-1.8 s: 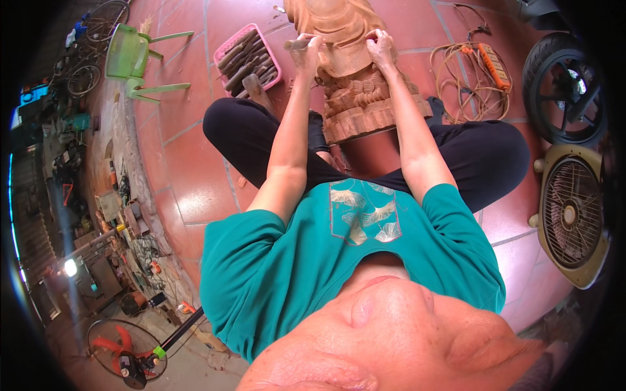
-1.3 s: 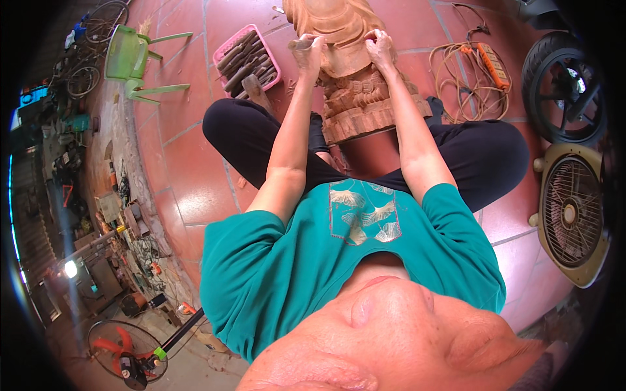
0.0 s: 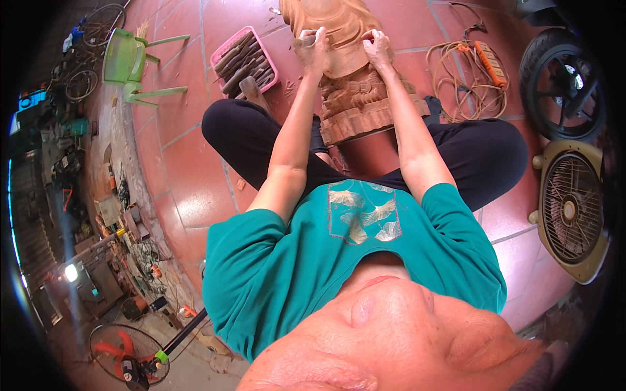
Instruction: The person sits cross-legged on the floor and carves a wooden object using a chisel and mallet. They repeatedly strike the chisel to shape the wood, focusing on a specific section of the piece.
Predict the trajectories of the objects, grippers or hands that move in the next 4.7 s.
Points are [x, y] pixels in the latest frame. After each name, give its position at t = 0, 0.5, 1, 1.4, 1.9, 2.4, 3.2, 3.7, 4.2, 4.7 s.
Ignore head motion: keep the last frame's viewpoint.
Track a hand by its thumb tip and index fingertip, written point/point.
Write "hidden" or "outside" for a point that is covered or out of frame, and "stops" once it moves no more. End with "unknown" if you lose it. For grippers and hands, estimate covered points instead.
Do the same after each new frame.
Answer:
wooden-handled carving chisel: [308, 42] [311, 41] [313, 39] [311, 39] [317, 37] [324, 32] [344, 31] [359, 32] [375, 29] [374, 32]
left hand: [321, 28]/[320, 33] [323, 28]/[322, 32] [327, 28]/[326, 35] [326, 30]/[323, 36] [329, 30]/[325, 38] [336, 32]/[332, 33] [322, 49]/[319, 44] [325, 46]/[320, 43] stops
right hand: [365, 39]/[363, 37] [366, 39]/[364, 37] [367, 39]/[365, 37] [366, 40]/[364, 38] [352, 33]/[356, 33] [312, 42]/[315, 27] [330, 35]/[333, 32] [340, 38]/[340, 37] [357, 29]/[356, 28] [357, 32]/[357, 30]

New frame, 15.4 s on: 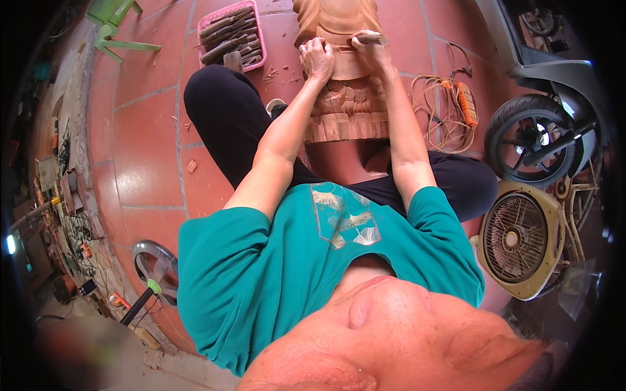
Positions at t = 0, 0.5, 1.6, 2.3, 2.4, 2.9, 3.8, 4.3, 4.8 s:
wooden-handled carving chisel: [368, 39] [368, 42] [366, 40] [395, 36] [397, 35] [389, 20] [384, 19] stops
right hand: [352, 39]/[353, 39] [355, 37]/[354, 35] [354, 39]/[354, 39] [367, 35]/[368, 33] [372, 33]/[373, 31] [370, 18]/[370, 18] stops

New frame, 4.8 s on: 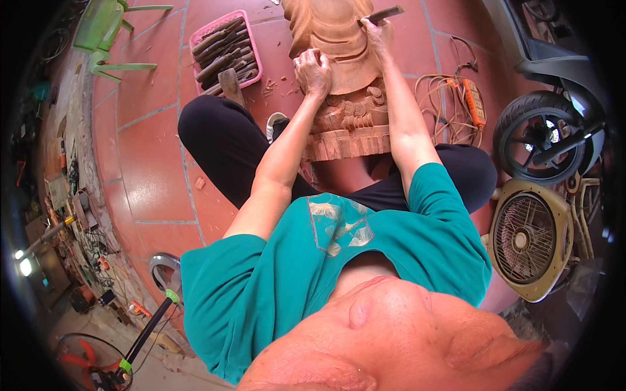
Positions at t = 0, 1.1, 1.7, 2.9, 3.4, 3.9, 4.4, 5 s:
wooden-handled carving chisel: [380, 16] [385, 23] [373, 22] [381, 30] [375, 26] [385, 26] [376, 28] [375, 25]
right hand: [363, 19]/[362, 20] [361, 22]/[360, 22] [354, 26]/[355, 25] [358, 31]/[358, 31] stops

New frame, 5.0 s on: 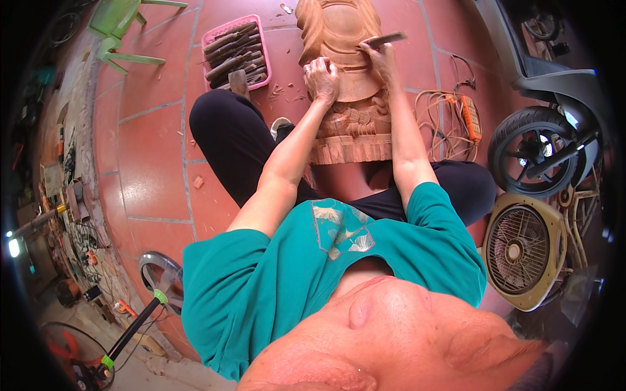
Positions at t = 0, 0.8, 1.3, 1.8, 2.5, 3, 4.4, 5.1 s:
wooden-handled carving chisel: [382, 40] [380, 41] [378, 37] [376, 37] [370, 36] [360, 38] [349, 34] [348, 41]
right hand: [363, 44]/[363, 44] [359, 45]/[360, 44] [359, 41]/[360, 40] [358, 42]/[360, 41] [355, 44]/[356, 44] [349, 43]/[354, 42] [344, 43]/[346, 39] [346, 42]/[346, 37]

